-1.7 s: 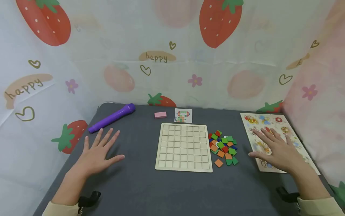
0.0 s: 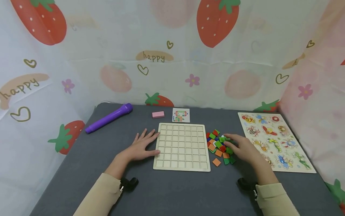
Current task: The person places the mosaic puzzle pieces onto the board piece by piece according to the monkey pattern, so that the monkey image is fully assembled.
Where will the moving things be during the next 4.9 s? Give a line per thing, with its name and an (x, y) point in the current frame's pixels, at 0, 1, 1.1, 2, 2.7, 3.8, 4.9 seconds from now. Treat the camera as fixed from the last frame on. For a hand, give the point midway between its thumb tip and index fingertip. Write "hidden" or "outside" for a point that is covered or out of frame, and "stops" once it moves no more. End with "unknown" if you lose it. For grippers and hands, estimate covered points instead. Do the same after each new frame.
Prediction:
blue semicircle tile: hidden hidden hidden (224, 140) (222, 139) (203, 140) (199, 139)
right hand: (218, 137) (219, 141) (218, 141) (219, 140) (215, 138) (198, 135) (201, 135)

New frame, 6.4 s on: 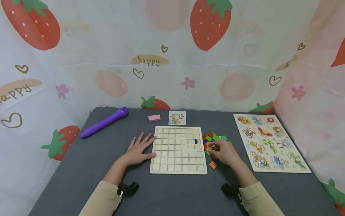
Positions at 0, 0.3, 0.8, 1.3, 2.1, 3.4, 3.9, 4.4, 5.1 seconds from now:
orange square tile: (209, 149) (210, 149) (212, 145) (203, 138) (192, 139) (191, 142) stops
right hand: (204, 145) (204, 146) (205, 144) (199, 137) (189, 135) (188, 137) (197, 137) (206, 140) (212, 146)

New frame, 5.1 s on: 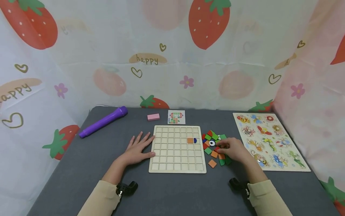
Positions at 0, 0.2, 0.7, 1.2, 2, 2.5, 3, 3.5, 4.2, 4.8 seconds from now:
red quarter-circle tile: (217, 149) (218, 149) (218, 144) (211, 133) (202, 133) (195, 131) (190, 134) stops
right hand: (211, 145) (211, 145) (212, 142) (207, 133) (198, 132) (191, 129) (186, 132) (186, 132) (202, 123) (204, 129)

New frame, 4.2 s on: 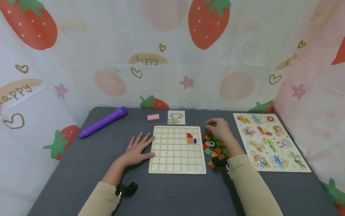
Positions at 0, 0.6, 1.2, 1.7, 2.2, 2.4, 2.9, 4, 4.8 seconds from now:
red quarter-circle tile: hidden (210, 134) (209, 133) (204, 137) (200, 141) (198, 143) (192, 146) stops
right hand: (202, 124) (204, 130) (205, 131) (202, 133) (198, 137) (196, 139) (190, 142) (187, 142) (194, 140)

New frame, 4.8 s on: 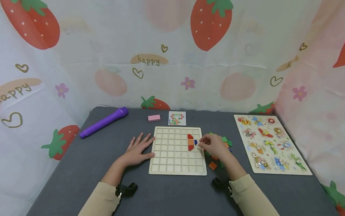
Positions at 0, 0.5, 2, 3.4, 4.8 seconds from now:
green square tile: hidden hidden (224, 139) (211, 135) (185, 145)
right hand: (195, 141) (202, 140) (217, 135) (206, 134) (183, 142)

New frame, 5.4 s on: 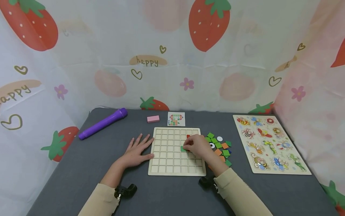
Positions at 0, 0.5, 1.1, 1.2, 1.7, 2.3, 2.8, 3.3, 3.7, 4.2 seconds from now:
round white eye tile: (212, 146) (212, 146) (212, 146) (212, 146) (212, 146) (213, 145) (209, 139) (198, 140) (189, 140) (183, 142)
right hand: (180, 144) (182, 143) (198, 137) (200, 136) (208, 136) (207, 142) (204, 137) (194, 137) (187, 137) (181, 138)

